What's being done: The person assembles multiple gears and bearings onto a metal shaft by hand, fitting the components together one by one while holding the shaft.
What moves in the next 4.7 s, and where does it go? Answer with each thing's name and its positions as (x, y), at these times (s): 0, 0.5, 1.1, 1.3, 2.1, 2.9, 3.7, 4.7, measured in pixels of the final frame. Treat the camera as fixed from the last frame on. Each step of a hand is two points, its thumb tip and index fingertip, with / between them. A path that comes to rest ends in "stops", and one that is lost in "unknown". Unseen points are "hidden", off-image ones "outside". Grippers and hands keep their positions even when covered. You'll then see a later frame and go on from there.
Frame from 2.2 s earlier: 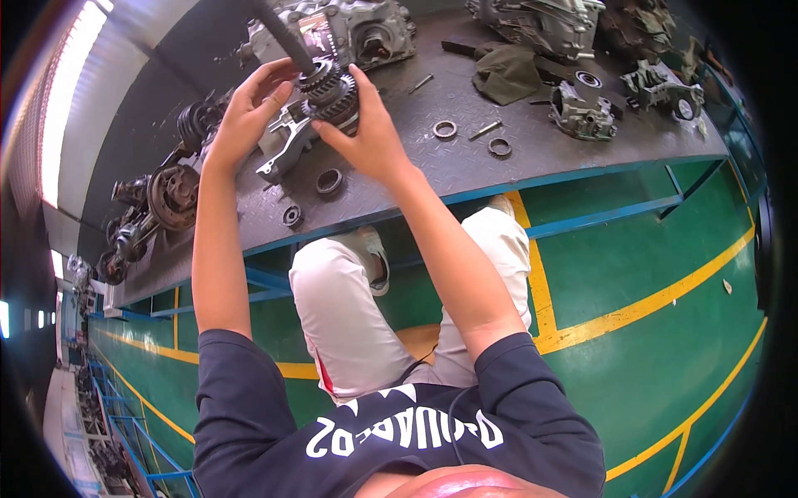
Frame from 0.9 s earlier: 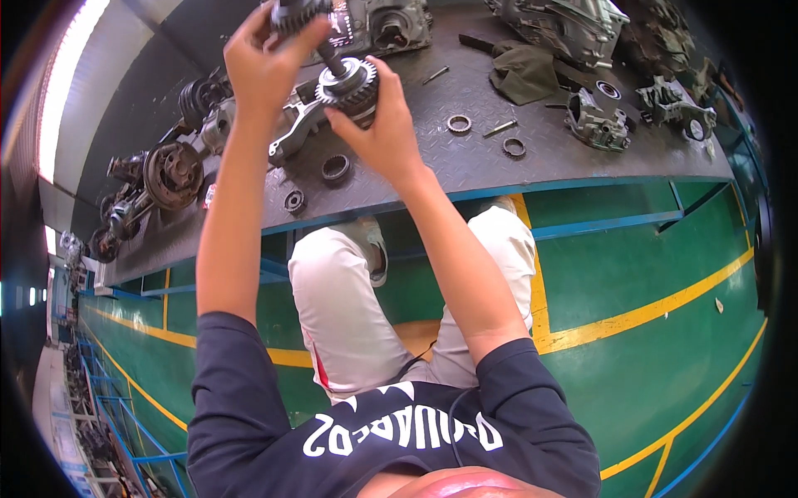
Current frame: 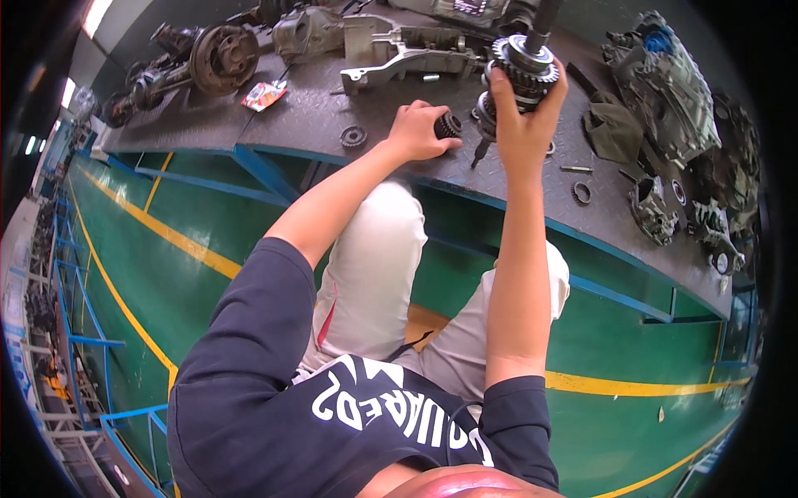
metal shaft with stacked gears: (517, 77) (508, 75) (501, 72) (507, 74) (507, 84) (501, 88) (487, 94) (498, 97)
splined synchronizer hub: (354, 136) (357, 136) (412, 116) (411, 116) (412, 121) (404, 115) stops
left hand: (455, 147)/(446, 113) (366, 143)/(348, 122) (415, 129)/(413, 106) (409, 126)/(411, 104) (391, 128)/(419, 111) (396, 123)/(404, 100) (403, 121)/(398, 98) (411, 126)/(396, 101)
right hand: (491, 75)/(543, 57) (477, 80)/(529, 54) (477, 76)/(534, 47) (485, 72)/(543, 49) (484, 72)/(543, 48) (480, 70)/(544, 48) (461, 72)/(521, 42) (473, 70)/(533, 46)

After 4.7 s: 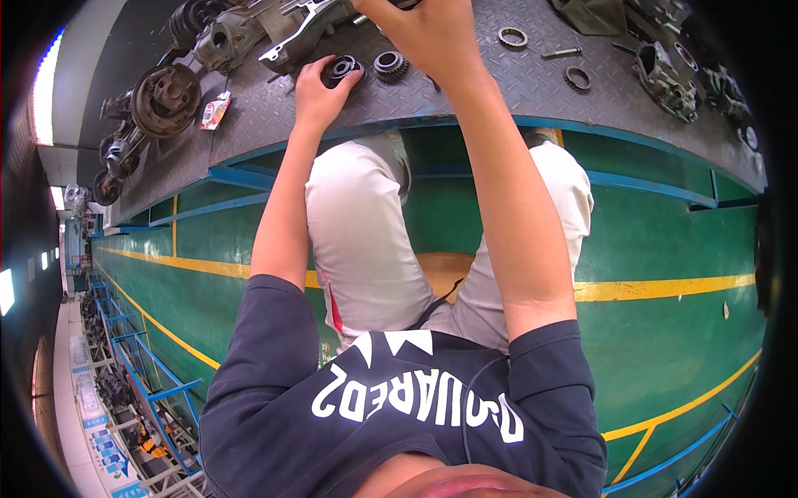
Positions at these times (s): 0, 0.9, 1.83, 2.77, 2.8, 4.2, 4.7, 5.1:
metal shaft with stacked gears: (404, 4) outside outside outside outside outside stops
splined synchronizer hub: (343, 68) (342, 69) (343, 71) (366, 74) (365, 75) (361, 84) stops
dark synchronizer sleeve ring: (344, 73) (343, 74) (344, 76) (362, 82) (361, 83) (351, 95) stops
left hand: (358, 75)/(333, 58) (358, 74)/(323, 57) (352, 79)/(330, 59) (384, 87)/(342, 58) (385, 89)/(343, 58) (368, 94)/(352, 70) (376, 93)/(354, 66) (376, 90)/(357, 67)

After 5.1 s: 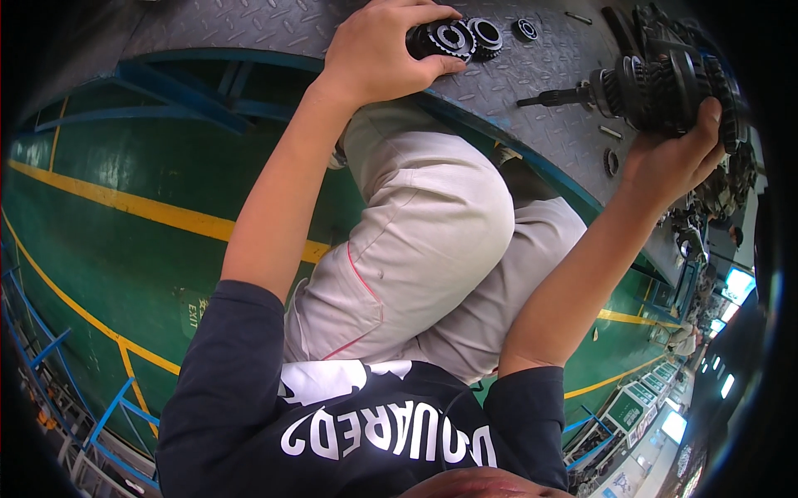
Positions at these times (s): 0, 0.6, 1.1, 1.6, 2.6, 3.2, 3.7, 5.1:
metal shaft with stacked gears: (667, 93) (664, 90) (658, 88) (632, 97) (640, 100) (644, 104) (636, 100) (604, 66)
splined synchronizer hub: (450, 39) (450, 37) (445, 39) (413, 11) outside (441, 30) (441, 32) (446, 40)
dark synchronizer sleeve ring: (426, 41) (425, 38) (417, 40) (434, 42) outside (447, 31) (447, 34) (450, 43)
left hand: (463, 60)/(458, 15) (456, 83)/(468, 46) (447, 68)/(449, 21) (427, 39)/outside (408, 5)/outside (453, 58)/(429, 2) (457, 62)/(433, 4) (453, 72)/(456, 18)
right hand: (703, 107)/(708, 109) (700, 101)/(714, 101) (703, 105)/(715, 99) (681, 100)/(678, 86) (701, 79)/(720, 84) (700, 84)/(722, 94) (675, 64)/(722, 92) (603, 44)/(659, 49)

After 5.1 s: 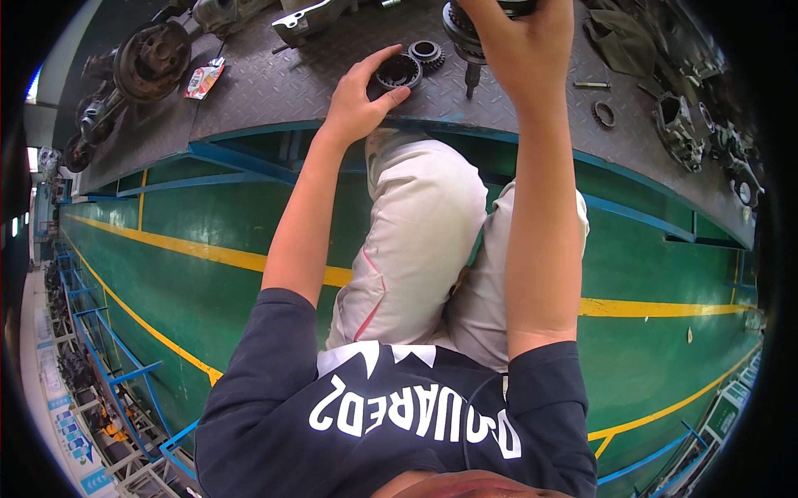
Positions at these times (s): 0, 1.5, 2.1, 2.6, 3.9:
left hand: (411, 95)/(398, 54) (406, 88)/(407, 42) (392, 99)/(419, 61) (408, 91)/(380, 56) (414, 98)/(379, 56)
right hand: (473, 9)/outside outside unknown

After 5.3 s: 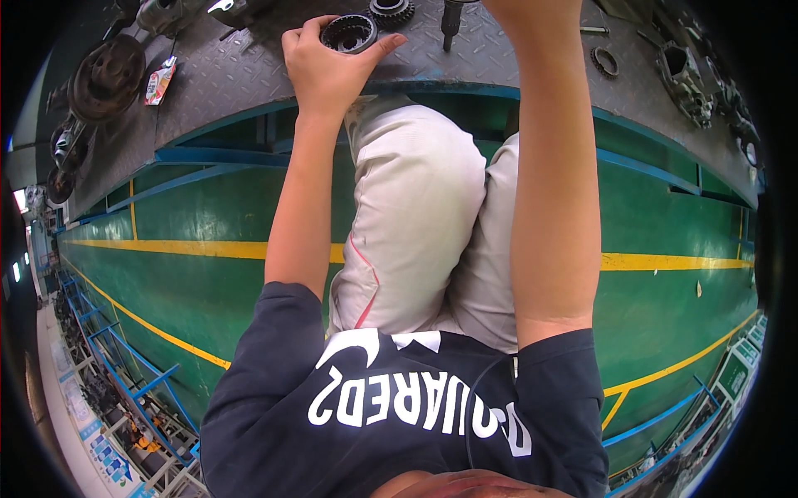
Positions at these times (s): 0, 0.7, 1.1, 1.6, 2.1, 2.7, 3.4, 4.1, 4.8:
shiny bearing ring: hidden hidden hidden (603, 17) (562, 8) (539, 6) outside (513, 12) (513, 12)
left hand: (400, 45)/(332, 19) (378, 55)/(336, 24) (369, 59)/(347, 44) outside unknown

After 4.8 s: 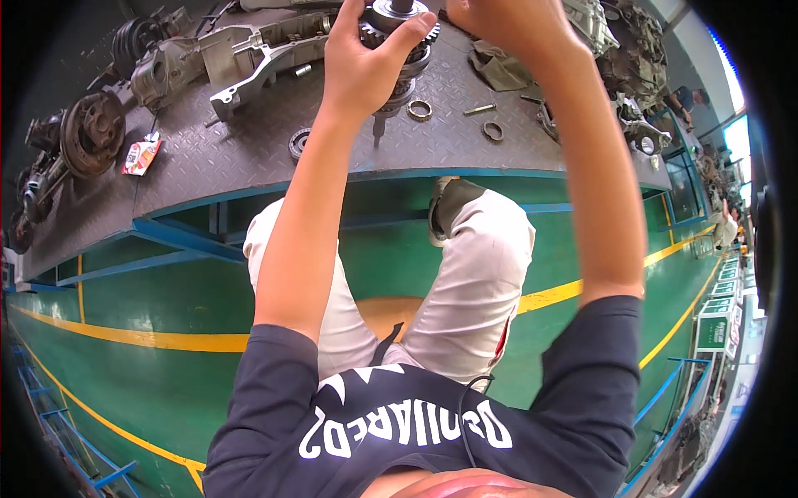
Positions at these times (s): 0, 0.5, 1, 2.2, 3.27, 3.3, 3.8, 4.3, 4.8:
metal shaft with stacked gears: (401, 44) (392, 44) (417, 42) (401, 42) (402, 37) (401, 37) (398, 42) (411, 50) (493, 92)
left hand: (429, 18)/(409, 4) (365, 65)/(324, 30) (420, 119)/(422, 108) (447, 55)/(376, 26) (443, 55)/(370, 30) (442, 55)/(369, 30) (436, 72)/(362, 59) (396, 126)/(390, 120) (407, 137)/(402, 131)
right hand: outside outside (450, 4)/(455, 6) (408, 13)/(418, 11) outside outside outside outside (590, 72)/(551, 60)

